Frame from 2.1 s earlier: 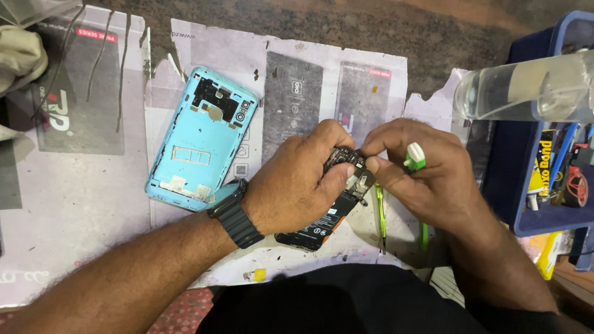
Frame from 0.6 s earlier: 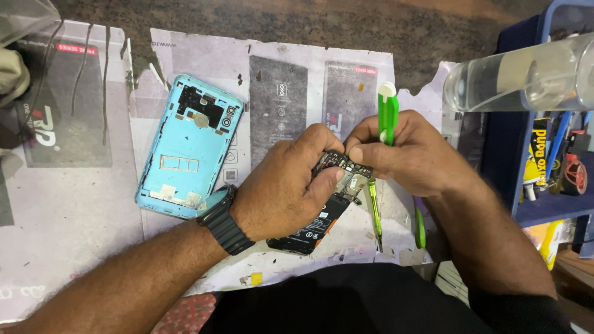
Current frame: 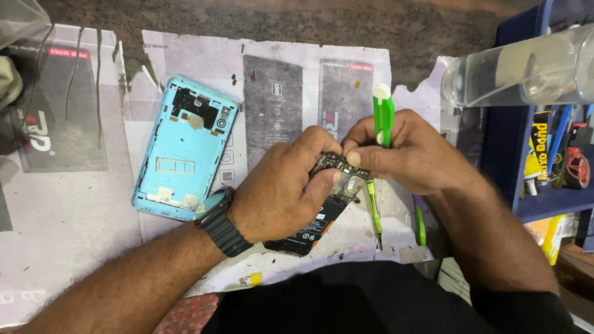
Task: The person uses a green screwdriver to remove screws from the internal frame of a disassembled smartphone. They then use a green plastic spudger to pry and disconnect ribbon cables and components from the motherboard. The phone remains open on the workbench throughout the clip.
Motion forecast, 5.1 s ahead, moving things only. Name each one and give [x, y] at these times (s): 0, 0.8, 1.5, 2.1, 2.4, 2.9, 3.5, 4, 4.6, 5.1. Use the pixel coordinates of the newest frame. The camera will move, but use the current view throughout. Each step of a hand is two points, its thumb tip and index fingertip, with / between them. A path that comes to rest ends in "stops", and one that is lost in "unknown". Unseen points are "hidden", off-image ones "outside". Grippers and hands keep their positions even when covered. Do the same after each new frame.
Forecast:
green and white hand tool: [383, 122] [384, 124] [379, 139] [377, 139] [384, 135] [381, 126] [402, 155] [375, 176] [368, 188] [373, 164]
right hand: [353, 158]/[345, 163] [353, 161]/[344, 164] [356, 164]/[350, 166] [355, 165]/[348, 169] [358, 164]/[347, 167] [353, 168]/[347, 166] [355, 170]/[356, 148] [344, 175]/[352, 160] [337, 169]/[349, 158] [348, 170]/[348, 157]

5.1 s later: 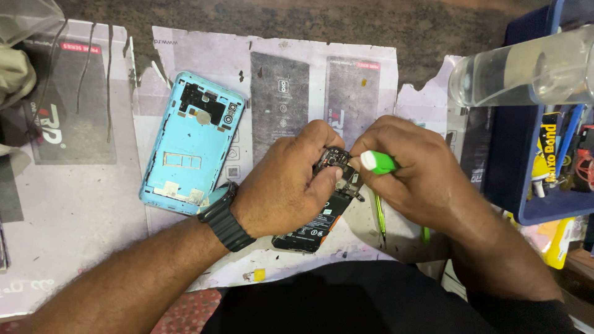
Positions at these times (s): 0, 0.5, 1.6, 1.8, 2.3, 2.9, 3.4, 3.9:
green and white hand tool: [381, 163] [380, 171] [398, 158] [401, 135] [396, 120] [391, 118] [388, 117] [385, 119]
opened smartphone with exposed battery and motherboard: [319, 200] [319, 200] [321, 200] [324, 199] [326, 200] [325, 201] [327, 200] [334, 200]
right hand: [356, 170]/[356, 157] [350, 170]/[359, 160] [362, 163]/[356, 155] [361, 159]/[354, 159] [363, 156]/[352, 162] [361, 157]/[353, 163] stops

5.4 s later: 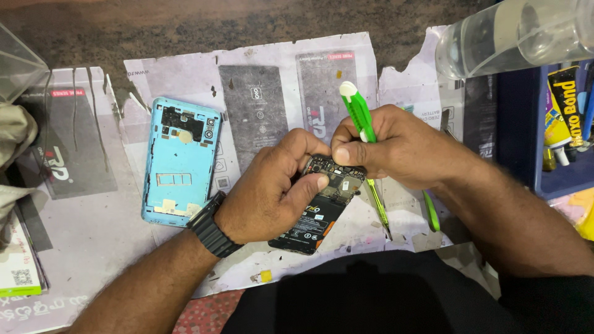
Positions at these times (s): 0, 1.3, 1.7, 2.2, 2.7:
green and white hand tool: [359, 115] [370, 178] [362, 183] [359, 186] [353, 174]
opened smartphone with exposed battery and motherboard: [317, 204] [308, 203] stops
right hand: [338, 153]/[340, 167] [340, 180]/[335, 158] [337, 177]/[337, 163] [330, 176]/[335, 158] [335, 178]/[343, 164]

